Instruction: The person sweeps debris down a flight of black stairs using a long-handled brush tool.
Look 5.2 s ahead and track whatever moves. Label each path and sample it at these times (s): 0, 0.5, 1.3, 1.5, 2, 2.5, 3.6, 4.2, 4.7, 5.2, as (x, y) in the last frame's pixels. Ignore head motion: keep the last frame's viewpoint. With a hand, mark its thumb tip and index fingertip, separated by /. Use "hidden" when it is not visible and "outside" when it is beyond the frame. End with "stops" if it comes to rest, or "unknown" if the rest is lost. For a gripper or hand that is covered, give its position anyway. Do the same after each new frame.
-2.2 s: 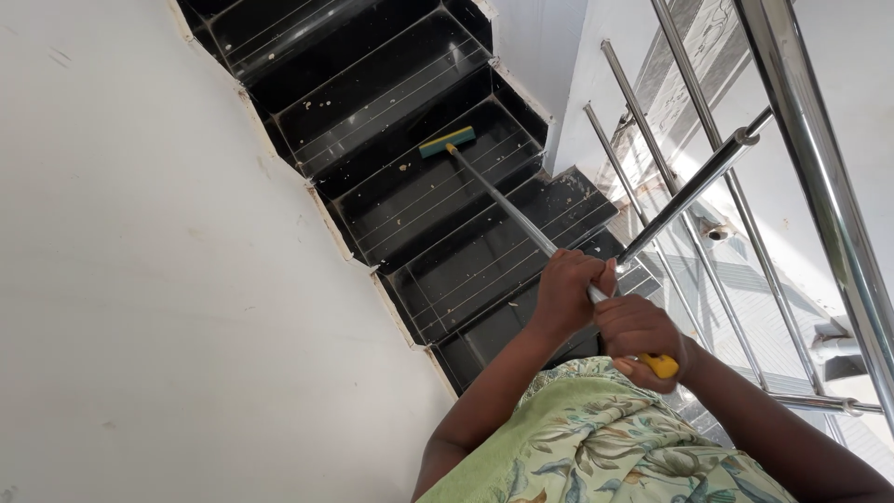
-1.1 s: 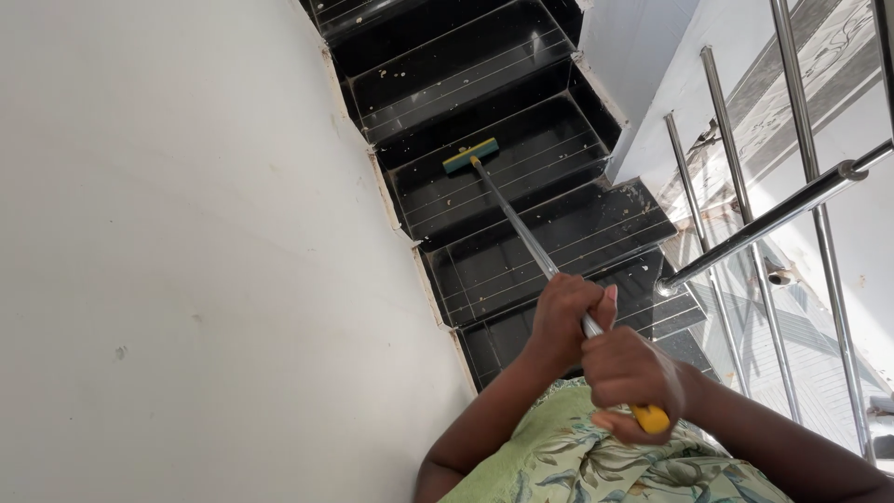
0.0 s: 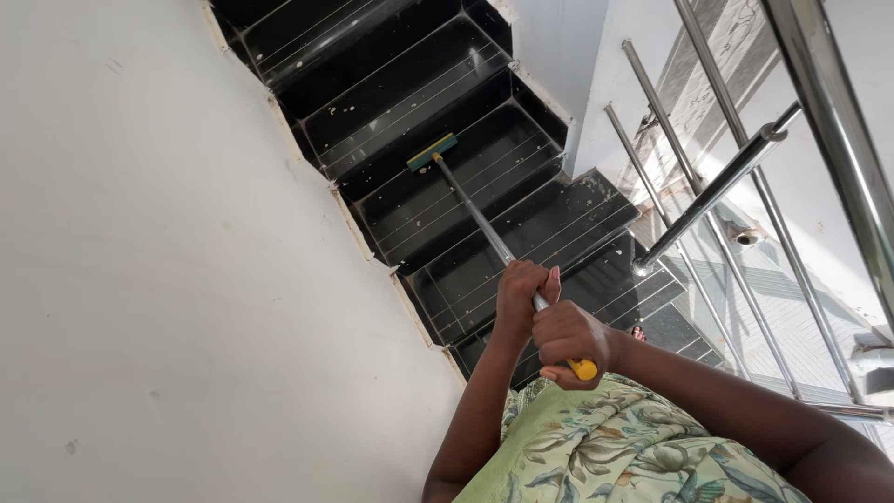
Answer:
long-handled brush with green and yellow head: (489, 233) (560, 226) (585, 255) (544, 206) (535, 211) (527, 221) (501, 234) (491, 235) (484, 235) (469, 239)
left hand: (557, 270)/(541, 294) (632, 287)/(610, 309) (656, 312)/(634, 331) (600, 249)/(586, 254) (573, 247)/(557, 263) (568, 269)/(551, 283) (579, 257)/(565, 280) (575, 249)/(565, 273) (575, 248)/(568, 271) (564, 238)/(555, 266)
right hand: (547, 366)/(565, 360) (611, 400)/(624, 396) (626, 427)/(645, 422) (571, 323)/(586, 321) (538, 334)/(555, 327) (527, 361)/(538, 351) (571, 342)/(576, 342) (573, 331)/(578, 327) (577, 325)/(584, 321) (579, 310)/(583, 311)

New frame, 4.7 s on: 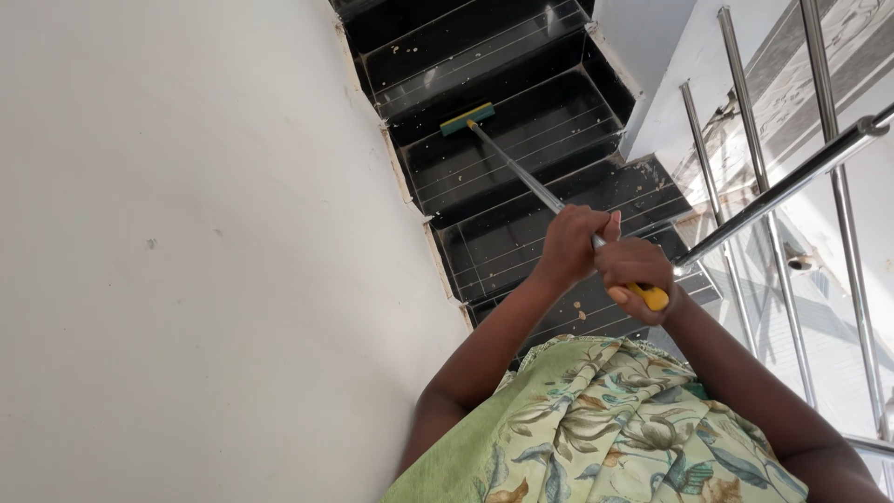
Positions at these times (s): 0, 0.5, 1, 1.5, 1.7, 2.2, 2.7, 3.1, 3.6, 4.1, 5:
long-handled brush with green and yellow head: (542, 191) (525, 193) (513, 197) (526, 208) (518, 199) (532, 183) (583, 178) (587, 179) (585, 174) (596, 180) (597, 192)
left hand: (629, 226)/(615, 248) (620, 214)/(603, 240) (609, 210)/(595, 239) (630, 221)/(611, 249) (621, 211)/(605, 238) (634, 212)/(613, 233) (645, 231)/(626, 240) (629, 228)/(612, 238) (619, 226)/(597, 235) (633, 246)/(610, 252) (628, 247)/(605, 255)
right hand: (616, 296)/(623, 296) (623, 281)/(625, 285) (612, 274)/(616, 278) (651, 290)/(647, 293) (637, 281)/(638, 284) (631, 280)/(631, 280) (593, 299)/(609, 303) (569, 302)/(591, 305) (556, 297)/(574, 297) (561, 295)/(586, 299) (562, 305)/(583, 309)

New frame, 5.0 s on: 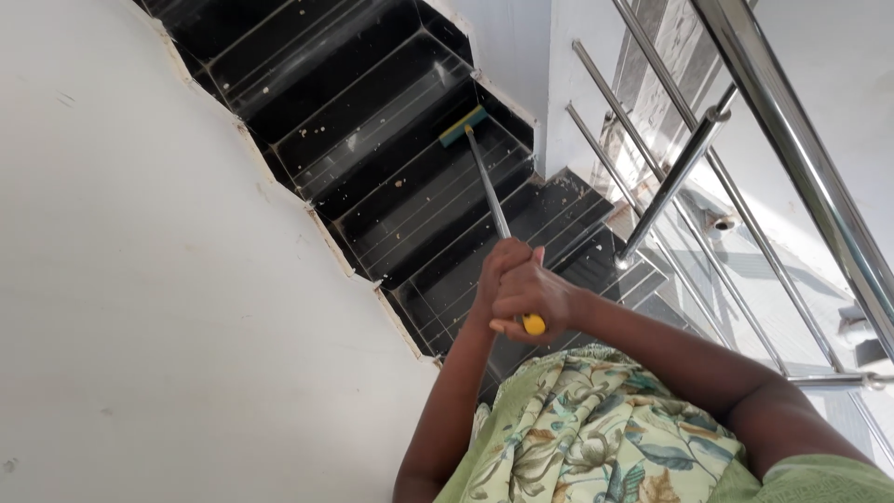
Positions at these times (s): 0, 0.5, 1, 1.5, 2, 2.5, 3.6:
long-handled brush with green and yellow head: (497, 212) (503, 224) (490, 214) (507, 224) (508, 232) (522, 243) (486, 216)
left hand: (544, 251)/(528, 265) (555, 260)/(538, 273) (542, 255)/(522, 270) (547, 256)/(525, 273) (553, 258)/(531, 277) (568, 267)/(544, 288) (528, 235)/(512, 252)
right hand: (502, 326)/(522, 322) (509, 336)/(537, 331) (494, 324)/(520, 318) (506, 370)/(539, 351) (529, 405)/(544, 371) (536, 404)/(564, 390) (501, 367)/(504, 343)

